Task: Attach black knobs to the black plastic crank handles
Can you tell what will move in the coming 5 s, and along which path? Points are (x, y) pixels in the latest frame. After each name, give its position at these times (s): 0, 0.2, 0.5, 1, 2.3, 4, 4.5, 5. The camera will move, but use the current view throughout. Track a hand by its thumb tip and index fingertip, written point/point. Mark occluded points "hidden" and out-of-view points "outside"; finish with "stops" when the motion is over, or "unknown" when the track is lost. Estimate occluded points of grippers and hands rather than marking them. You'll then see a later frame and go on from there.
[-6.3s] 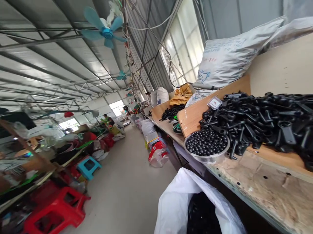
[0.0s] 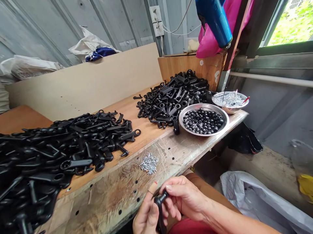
black plastic crank handle: hidden hidden (159, 213) (160, 214) (169, 216) hidden hidden hidden
small black ball knob: (166, 193) (166, 194) (167, 196) (165, 192) (172, 196) hidden hidden hidden
black plastic crank handle: (121, 149) (121, 149) (121, 149) (121, 149) (121, 149) hidden hidden (126, 216)
small black ball knob: hidden hidden hidden hidden hidden hidden (184, 147) (169, 182)
right hand: (166, 186)/(159, 198) (166, 186)/(160, 198) (165, 188)/(163, 200) (168, 195)/(158, 189) (164, 221)/(175, 202) (201, 124)/(198, 124) (188, 148)/(179, 148) (173, 179)/(162, 180)

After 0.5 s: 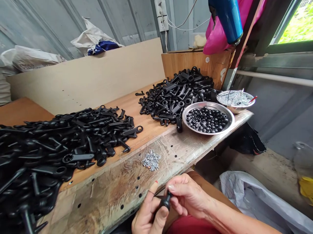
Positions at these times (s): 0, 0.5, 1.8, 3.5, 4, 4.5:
black plastic crank handle: (162, 209) (163, 211) (172, 213) hidden hidden hidden
black plastic crank handle: (124, 145) (124, 145) (124, 145) hidden hidden (128, 211)
small black ball knob: hidden hidden hidden hidden (189, 144) (173, 179)
left hand: (162, 206)/(156, 183) (170, 208)/(150, 184) unknown
right hand: (168, 185)/(165, 197) (171, 192)/(160, 186) (167, 217)/(178, 199) (204, 122)/(201, 123) (193, 146)/(184, 145) (177, 176)/(166, 177)

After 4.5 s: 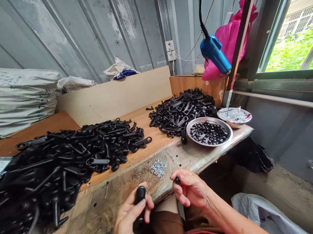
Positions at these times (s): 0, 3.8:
black plastic crank handle: (139, 207) (165, 215)
small black ball knob: (177, 180) (172, 197)
left hand: (143, 196)/(148, 187) (164, 220)/(154, 185)
right hand: (180, 177)/(171, 179) (173, 232)/(170, 203)

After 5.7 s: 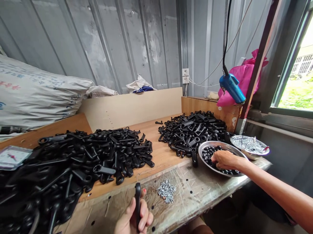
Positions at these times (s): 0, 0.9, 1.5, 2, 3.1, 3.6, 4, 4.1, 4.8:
black plastic crank handle: (138, 207) (160, 222) (135, 206) (133, 211) outside outside outside outside outside
small black ball knob: hidden (179, 210) (182, 214) (183, 221) (176, 228) (177, 227) (180, 227) (180, 227) (180, 232)
left hand: (135, 197)/(144, 193) (161, 212)/(160, 208) (129, 214)/(135, 201) (133, 209)/(135, 194) (157, 233)/(155, 215) unknown
right hand: (222, 165)/(220, 168) (182, 205)/(174, 207) (186, 216)/(177, 212) (187, 222)/(179, 218) (179, 226)/(172, 228) (179, 221)/(170, 229) (181, 223)/(172, 233) (181, 223)/(172, 233) (180, 224)/outside

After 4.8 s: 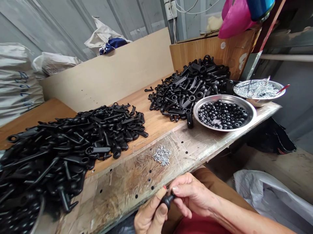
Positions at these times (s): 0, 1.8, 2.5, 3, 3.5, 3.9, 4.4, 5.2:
black plastic crank handle: (164, 205) (160, 198) hidden hidden hidden hidden hidden hidden
small black ball knob: (174, 192) (168, 179) hidden hidden hidden hidden hidden hidden
black plastic crank handle: (115, 150) (115, 150) (115, 150) (115, 150) (102, 165) (102, 180) (137, 187) (149, 195)
small black ball knob: hidden hidden hidden hidden hidden (184, 157) (168, 171) (171, 178)
left hand: (164, 205)/(163, 191) (143, 178)/(135, 157) (110, 155)/(106, 150) (119, 151)/(116, 151) (105, 160)/(103, 161) (106, 189)/(112, 177) (137, 179)/(144, 166) (141, 186)/(158, 178)
right hand: (173, 188)/(171, 198) (164, 215)/(168, 183) (170, 73)/(170, 60) unknown

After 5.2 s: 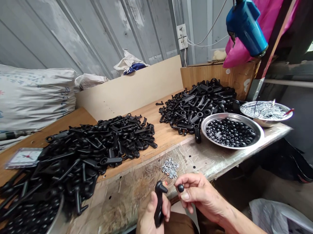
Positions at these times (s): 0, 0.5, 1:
small black ball knob: (180, 188) (173, 193) (174, 191)
left hand: (153, 192)/(167, 188) (155, 197)/(163, 194) (157, 188)/(164, 185)
right hand: (182, 199)/(176, 189) (172, 200)/(168, 205) (174, 193)/(171, 198)

